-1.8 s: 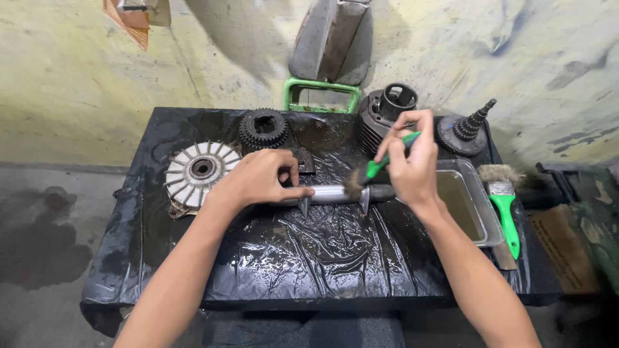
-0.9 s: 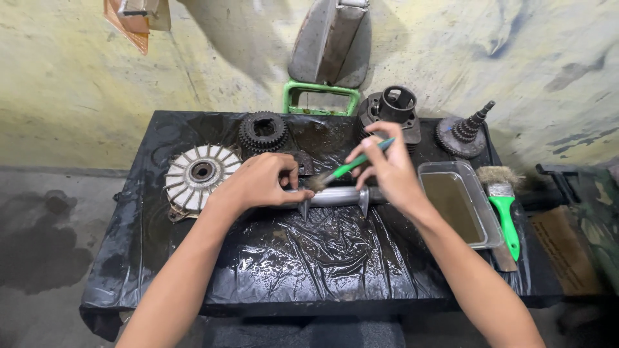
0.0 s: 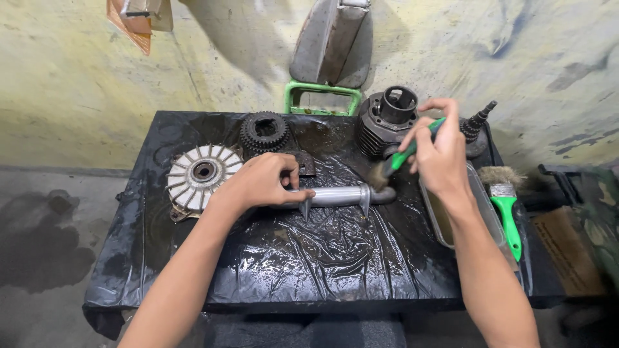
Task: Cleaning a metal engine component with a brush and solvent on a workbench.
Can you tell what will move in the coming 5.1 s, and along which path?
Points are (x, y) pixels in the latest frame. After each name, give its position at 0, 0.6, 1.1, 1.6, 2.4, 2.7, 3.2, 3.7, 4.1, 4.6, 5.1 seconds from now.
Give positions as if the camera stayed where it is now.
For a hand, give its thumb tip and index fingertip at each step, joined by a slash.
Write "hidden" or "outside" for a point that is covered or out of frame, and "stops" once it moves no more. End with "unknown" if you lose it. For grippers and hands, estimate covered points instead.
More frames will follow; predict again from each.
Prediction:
green-handled paintbrush: (402, 157) (404, 153) (363, 170) (358, 171) (352, 169) (369, 167) (350, 171) (371, 169) (378, 167) (411, 158) (405, 165)
right hand: (422, 131)/(423, 109) (428, 124)/(434, 110) (380, 146)/(380, 139) (378, 144)/(378, 133) (370, 148)/(371, 134) (386, 142)/(386, 130) (369, 149)/(369, 139) (384, 144)/(385, 134) (389, 141)/(390, 130) (429, 121)/(430, 110) (419, 131)/(418, 119)

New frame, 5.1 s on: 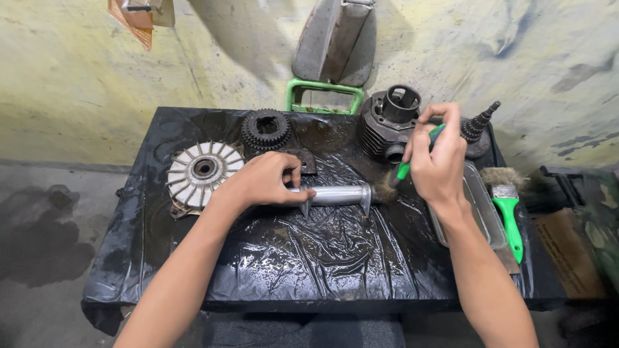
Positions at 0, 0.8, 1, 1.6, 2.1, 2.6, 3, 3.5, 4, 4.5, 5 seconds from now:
green-handled paintbrush: (407, 165) (414, 162) (413, 165) (416, 161) (405, 165) (404, 175) (407, 192) (426, 162) (417, 172) (408, 180) (423, 165)
right hand: (423, 131)/(422, 119) (424, 140)/(429, 131) (424, 136)/(432, 128) (431, 139)/(437, 133) (410, 149)/(413, 145) (410, 152)/(412, 148) (401, 173)/(398, 168) (439, 134)/(441, 130) (424, 137)/(426, 127) (412, 149)/(409, 137) (433, 132)/(433, 123)

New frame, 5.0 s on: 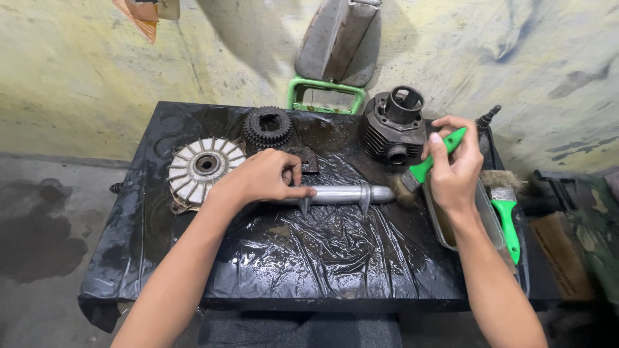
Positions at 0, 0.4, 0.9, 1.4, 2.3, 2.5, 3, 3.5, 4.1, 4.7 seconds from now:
green-handled paintbrush: (426, 166) (422, 163) (361, 175) (367, 173) (360, 175) (364, 180) (370, 186) (317, 200) (306, 192) (300, 200)
left hand: (312, 194)/(296, 186) (312, 195)/(296, 186) (311, 198)/(293, 184) (307, 199)/(295, 186) (308, 200)/(295, 186) (308, 199)/(295, 186) (308, 198)/(294, 186) (290, 129)/(276, 148) (271, 124)/(277, 137) (261, 116)/(274, 133)
right hand: (436, 133)/(437, 124) (438, 133)/(440, 125) (380, 170)/(383, 163) (388, 166)/(393, 154) (388, 170)/(390, 154) (391, 168)/(394, 153) (397, 171)/(397, 154) (341, 212)/(338, 204) (333, 211)/(327, 214) (328, 214)/(320, 216)

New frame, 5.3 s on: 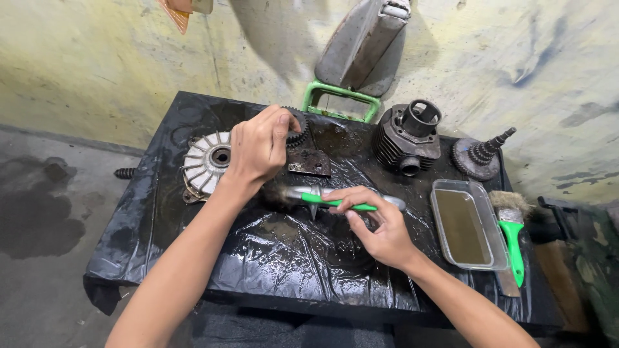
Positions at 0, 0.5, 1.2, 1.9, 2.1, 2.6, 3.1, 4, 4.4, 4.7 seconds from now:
green-handled paintbrush: (318, 199) (335, 182) (363, 174) (396, 177) (389, 178) (432, 180) (421, 172) (381, 185) stops
left hand: (285, 114)/(295, 132) (289, 118)/(296, 135) (320, 193)/(311, 183) (319, 202)/(314, 186) (319, 202)/(314, 186) (320, 202)/(313, 187) (324, 200)/(316, 183) (295, 44)/(284, 88) (135, 194)/(140, 223) (178, 145)/(172, 180)
right hand: (343, 213)/(338, 213) (359, 192)/(351, 189) (394, 171)/(391, 163) (424, 162)/(431, 151) (410, 165)/(417, 153) (456, 162)/(466, 146) (433, 163)/(436, 140) (394, 169)/(397, 161) (398, 166)/(405, 159) (400, 163)/(404, 156)

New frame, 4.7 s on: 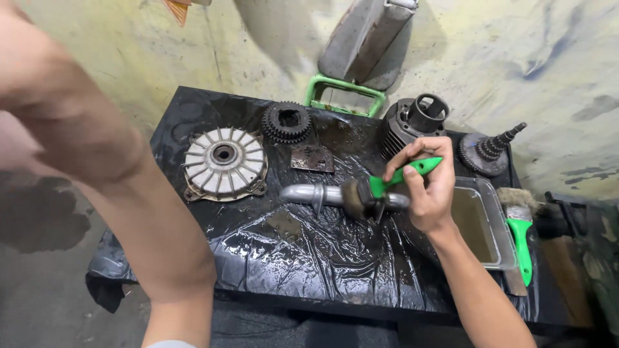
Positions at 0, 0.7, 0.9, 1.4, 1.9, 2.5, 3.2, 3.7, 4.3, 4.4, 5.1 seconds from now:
left hand: (168, 160)/(165, 193) (297, 99)/(246, 128) (305, 156)/(251, 170) (429, 103)/(374, 113) (394, 123)/(372, 121) (406, 89)/(372, 97) (377, 73)/(357, 79) (324, 114)/(308, 104) stops
right hand: (407, 163)/(411, 155) (406, 165)/(409, 157) (393, 163)/(392, 153) (391, 160)/(393, 153) (398, 159)/(399, 158) (397, 156)/(401, 147) (401, 153)/(403, 149) (400, 152)/(399, 149) (410, 151)/(408, 149) (396, 153)/(394, 153) (410, 147)/(415, 142)

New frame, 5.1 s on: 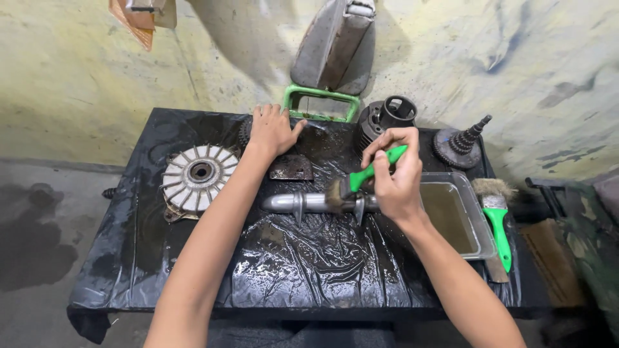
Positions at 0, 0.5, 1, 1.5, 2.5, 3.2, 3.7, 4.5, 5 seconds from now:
green-handled paintbrush: (363, 176) (365, 179) (353, 177) (358, 173) (359, 186) (356, 190) (357, 191) (353, 191) (366, 179)
left hand: (304, 121)/(286, 111) (310, 188)/(310, 174) (303, 206)/(297, 191) (293, 204)/(302, 184) (302, 206)/(297, 186) (306, 206)/(300, 192) (303, 208)/(298, 194) stops
right hand: (379, 149)/(383, 144) (377, 153)/(379, 149) (371, 154)/(371, 145) (370, 150)/(368, 142) (363, 178)/(367, 168) (365, 177)/(366, 170) (364, 181)/(365, 172) (365, 169)/(365, 158) (381, 156)/(382, 145)

